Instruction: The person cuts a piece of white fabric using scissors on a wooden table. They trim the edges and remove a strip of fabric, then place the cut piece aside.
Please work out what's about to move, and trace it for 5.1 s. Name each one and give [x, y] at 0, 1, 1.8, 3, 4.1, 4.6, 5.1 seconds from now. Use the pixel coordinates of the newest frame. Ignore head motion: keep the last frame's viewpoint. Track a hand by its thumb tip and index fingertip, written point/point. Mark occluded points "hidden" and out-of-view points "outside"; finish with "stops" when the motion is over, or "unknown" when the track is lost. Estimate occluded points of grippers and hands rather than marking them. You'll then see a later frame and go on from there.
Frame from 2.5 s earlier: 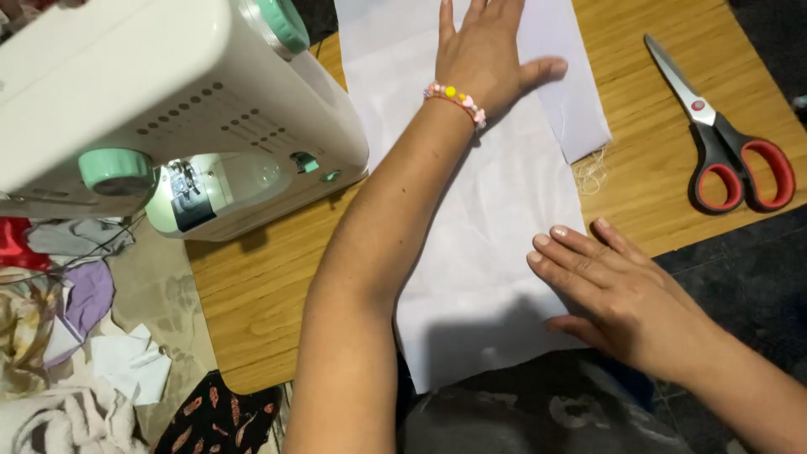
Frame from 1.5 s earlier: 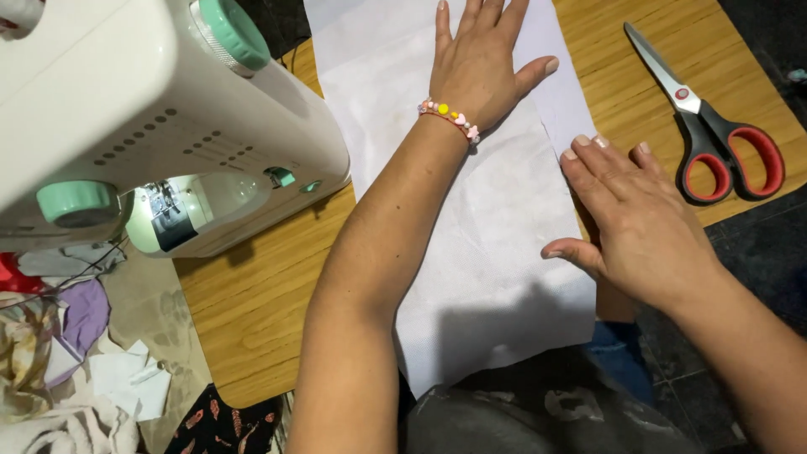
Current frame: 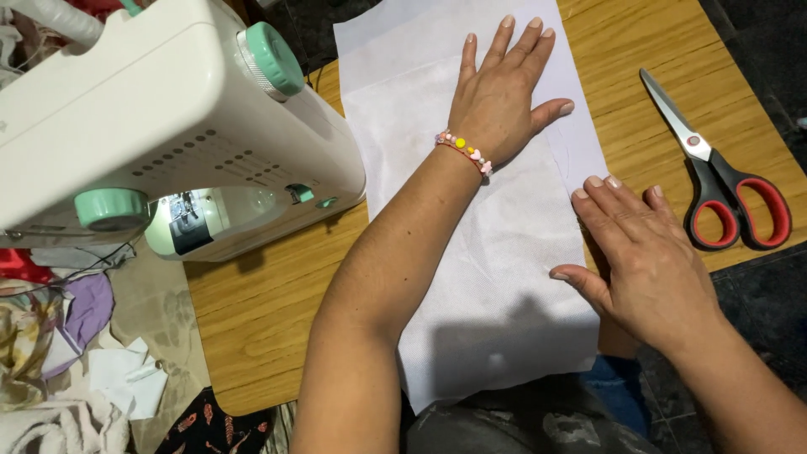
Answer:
large white fabric piece: [485, 212] [483, 213] [477, 236] [491, 247] [499, 274] stops
pale lavender-white fabric strip: [574, 139] [580, 143] [560, 84] [591, 181] [602, 207] [605, 217] [603, 215]
left hand: [571, 104]/[550, 35] [572, 109]/[556, 34] [575, 232]/[609, 144] [580, 155]/[570, 90] [588, 187]/[582, 115] [588, 189]/[579, 123] [586, 199]/[571, 135]
right hand: [555, 276]/[578, 195] [560, 279]/[576, 194] [559, 277]/[580, 195] [571, 315]/[589, 235] [583, 340]/[606, 277] [593, 327]/[609, 279] [597, 324]/[609, 279]

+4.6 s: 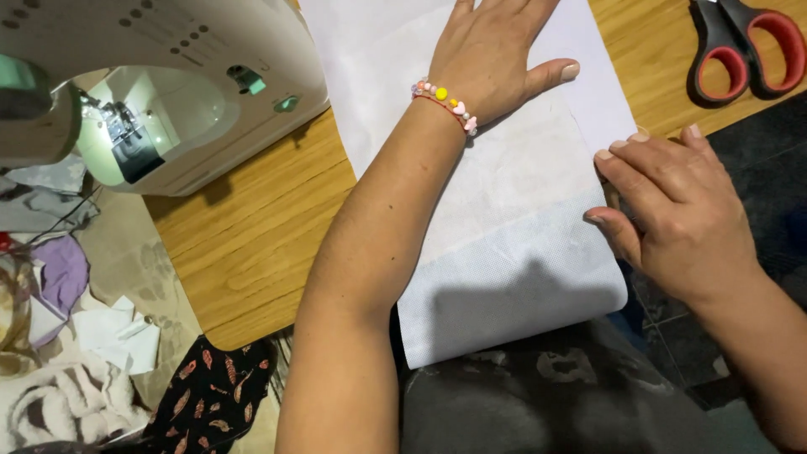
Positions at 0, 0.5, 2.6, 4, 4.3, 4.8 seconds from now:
red and black scissors: [731, 23] [731, 23] hidden [674, 258] [667, 258] [667, 257]
large white fabric piece: [485, 177] [485, 176] [486, 212] [478, 215] stops
left hand: [579, 66]/outside [577, 78]/[559, 2] [538, 225]/[594, 101] [537, 227]/[588, 106] stops

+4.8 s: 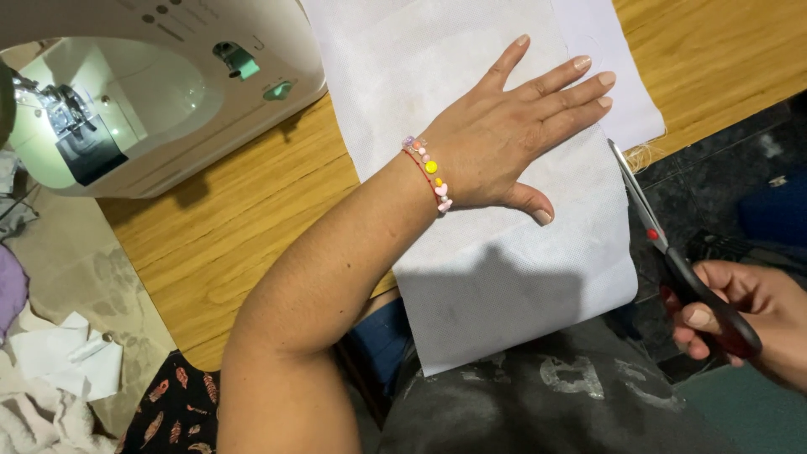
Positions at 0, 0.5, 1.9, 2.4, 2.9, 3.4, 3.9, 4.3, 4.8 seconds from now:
red and black scissors: [666, 252] [665, 245] [658, 230] [659, 221] [656, 218] [798, 121] [664, 112] [663, 115] [632, 150]
large white fabric piece: [485, 217] [484, 215] [490, 216] [490, 214] [488, 213] [490, 210] [487, 209] [488, 200] [484, 156]
left hand: [550, 228]/[605, 104] [549, 229]/[605, 103] [548, 245]/[623, 77] [547, 246]/[628, 77] [547, 244]/[630, 77] [554, 238]/[625, 63] [553, 232]/[619, 70] [555, 209]/[613, 89] [541, 154]/[592, 29]
right hand: [674, 309]/[668, 302] [680, 303]/[664, 291] [672, 286]/[668, 284] [672, 276]/[666, 274] [669, 274]/[666, 275] [776, 167]/[749, 153] [648, 182]/[701, 142] [649, 185]/[693, 156] [659, 220]/[677, 170]

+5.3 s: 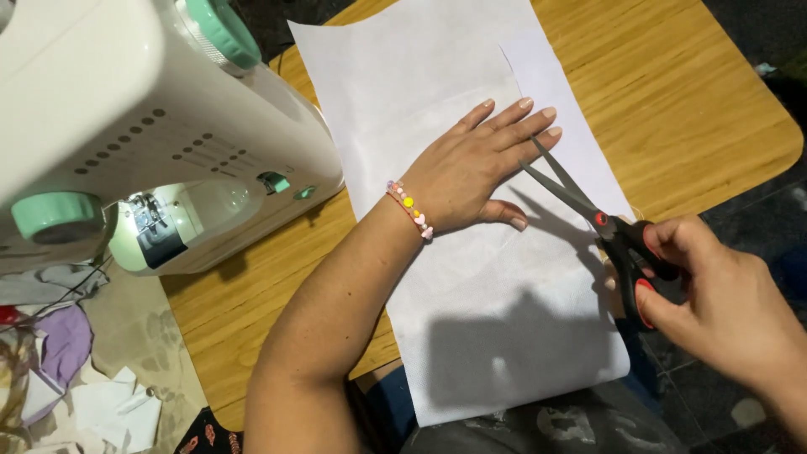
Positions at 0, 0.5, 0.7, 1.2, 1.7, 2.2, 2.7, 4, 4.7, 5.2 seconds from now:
red and black scissors: [613, 232] [613, 233] [613, 233] [646, 205] [688, 286] [688, 296] [653, 280] [632, 255] [624, 239] [624, 237]
left hand: [526, 231]/[557, 135] [521, 215]/[549, 121] [523, 212]/[549, 122] [530, 215]/[549, 117] [534, 210]/[551, 114] stops
right hand: [645, 297]/[655, 250] [647, 295]/[655, 250] [649, 298]/[656, 251] [647, 274]/[664, 238] [717, 351]/[700, 341] [718, 360]/[703, 348] [669, 337]/[667, 335] [647, 306]/[648, 315] [642, 288]/[643, 301] [642, 288]/[641, 298]

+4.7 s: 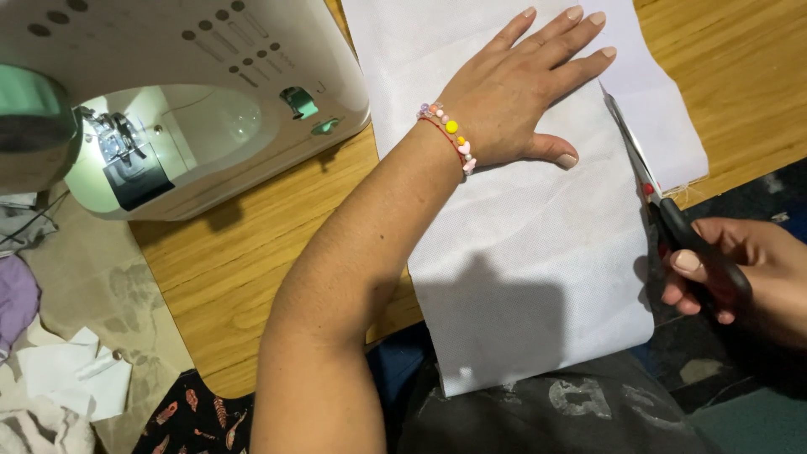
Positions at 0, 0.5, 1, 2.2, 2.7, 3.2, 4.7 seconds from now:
red and black scissors: [657, 204] [656, 202] [651, 192] [651, 182] [688, 276] [759, 46] [768, 31]
large white fabric piece: [514, 192] [516, 190] [516, 190] [518, 188] [516, 185] [514, 177] [519, 171]
pale lavender-white fabric strip: [651, 101] [651, 101] [651, 101] [651, 101] [651, 101] [651, 101] [641, 66]
left hand: [573, 168]/[610, 55] [575, 166]/[612, 54] [575, 166]/[612, 55] [578, 167]/[614, 55] [574, 165]/[614, 54] [574, 164]/[610, 56] [609, 62]/outside
right hand: [672, 255]/[668, 268] [671, 255]/[667, 266] [666, 243]/[659, 254] [664, 235]/[668, 249] [698, 331]/[690, 284] [753, 98]/[791, 68] [558, 303]/[547, 253]

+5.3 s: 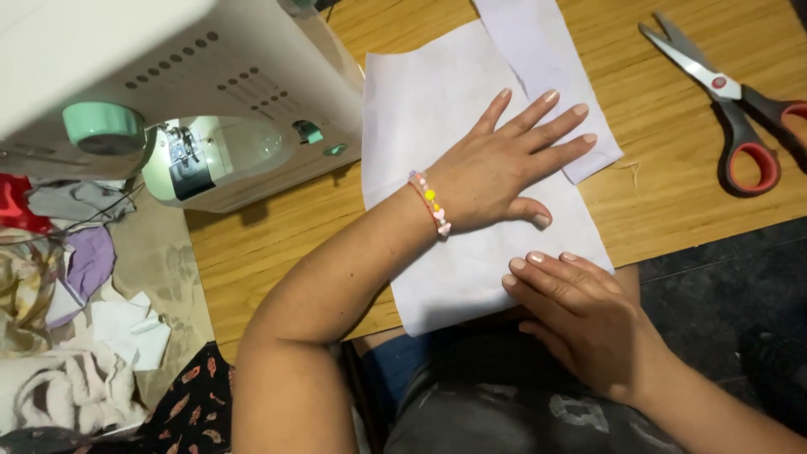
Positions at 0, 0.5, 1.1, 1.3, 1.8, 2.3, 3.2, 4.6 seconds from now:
large white fabric piece: [485, 233] [479, 220] [479, 198] [482, 193] [480, 185] stops
pale lavender-white fabric strip: [552, 69] [562, 69] [582, 78] [578, 91] [577, 93] [575, 91] [571, 85] [580, 102]
left hand: [548, 225]/[590, 140] [548, 226]/[598, 143] [541, 190]/[583, 99] [536, 176]/[574, 80] [546, 152]/[576, 65] [538, 155]/[573, 65] [545, 54]/[546, 49] [568, 91]/[537, 52]
right hand: [523, 325]/[509, 284] [560, 275]/[587, 197] [563, 258]/[596, 182] [561, 255]/[596, 182] [563, 253]/[595, 183] [564, 252]/[594, 182] [564, 254]/[593, 184] [574, 261]/[587, 182]

